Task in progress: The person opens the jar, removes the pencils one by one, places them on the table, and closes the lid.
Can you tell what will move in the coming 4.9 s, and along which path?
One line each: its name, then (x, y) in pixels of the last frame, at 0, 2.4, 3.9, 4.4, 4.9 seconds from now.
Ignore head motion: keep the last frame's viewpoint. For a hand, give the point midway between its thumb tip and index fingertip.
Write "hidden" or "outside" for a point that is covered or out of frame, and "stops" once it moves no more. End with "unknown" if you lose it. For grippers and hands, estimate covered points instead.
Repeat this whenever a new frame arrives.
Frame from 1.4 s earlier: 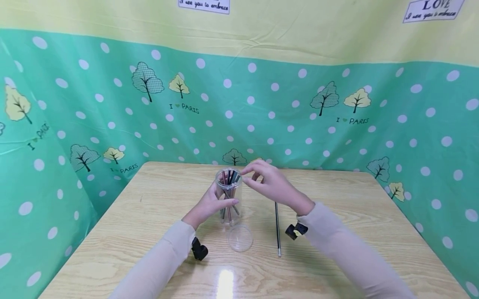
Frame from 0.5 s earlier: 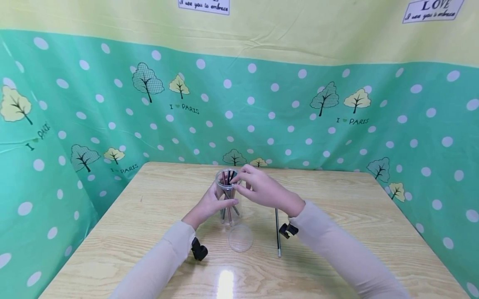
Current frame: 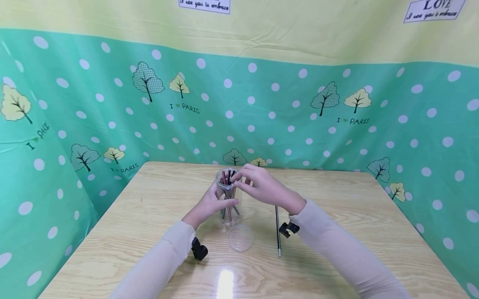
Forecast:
yellow striped pencil: hidden hidden (287, 214) (284, 227) (283, 229)

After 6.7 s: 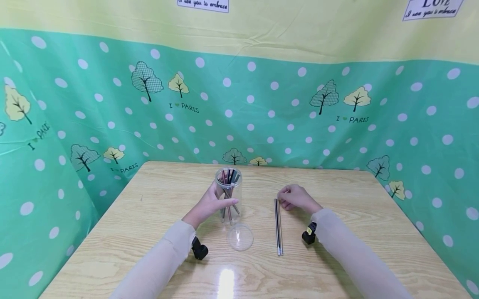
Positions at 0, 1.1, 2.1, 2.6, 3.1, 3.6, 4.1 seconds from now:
right hand: (277, 197) (255, 181) (232, 184) (226, 186) (226, 186) (228, 180) (236, 168)

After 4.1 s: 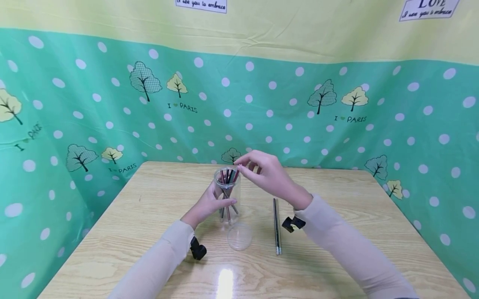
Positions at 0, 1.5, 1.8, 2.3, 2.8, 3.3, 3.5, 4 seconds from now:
red striped pencil: (231, 186) (258, 159) (262, 159) (280, 169) (286, 178) (285, 200) (285, 206) (285, 222)
right hand: (234, 168) (276, 137) (280, 135) (287, 135) (286, 144) (283, 164) (282, 171) (280, 189)

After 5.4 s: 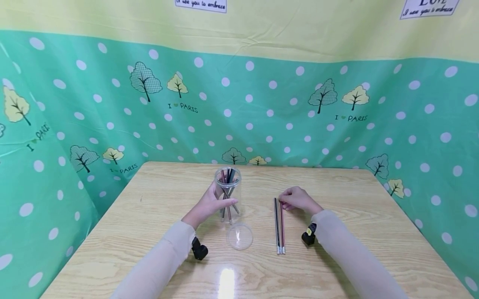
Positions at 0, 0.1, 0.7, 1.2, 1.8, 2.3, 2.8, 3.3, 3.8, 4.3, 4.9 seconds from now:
right hand: (278, 200) (278, 200) (277, 200) (278, 197) (272, 185) (257, 179) (240, 175) (220, 179) (216, 182) (216, 183) (219, 180)

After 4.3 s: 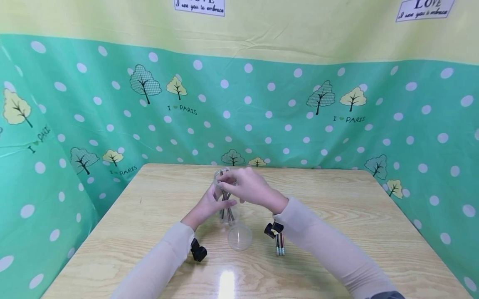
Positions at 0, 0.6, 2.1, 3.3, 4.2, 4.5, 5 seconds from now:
black striped pencil: hidden (226, 197) (237, 170) (263, 162) (283, 186) (286, 198) (290, 216)
right hand: (215, 184) (218, 181) (250, 143) (273, 132) (285, 152) (287, 163) (286, 181)

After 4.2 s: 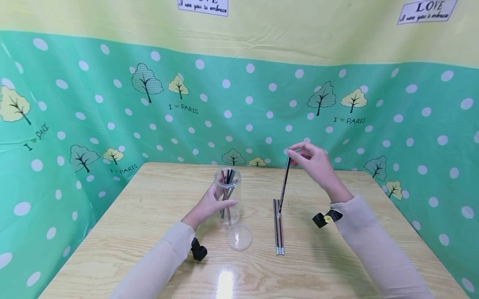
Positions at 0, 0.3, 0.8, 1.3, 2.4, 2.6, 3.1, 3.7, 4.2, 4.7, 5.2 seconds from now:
black striped pencil: (284, 186) (287, 198) (290, 216) (287, 222) (285, 226) stops
right hand: (287, 152) (288, 163) (286, 182) (284, 192) (279, 201) (279, 201) (278, 201) (278, 200) (280, 197) (276, 185) (263, 177)

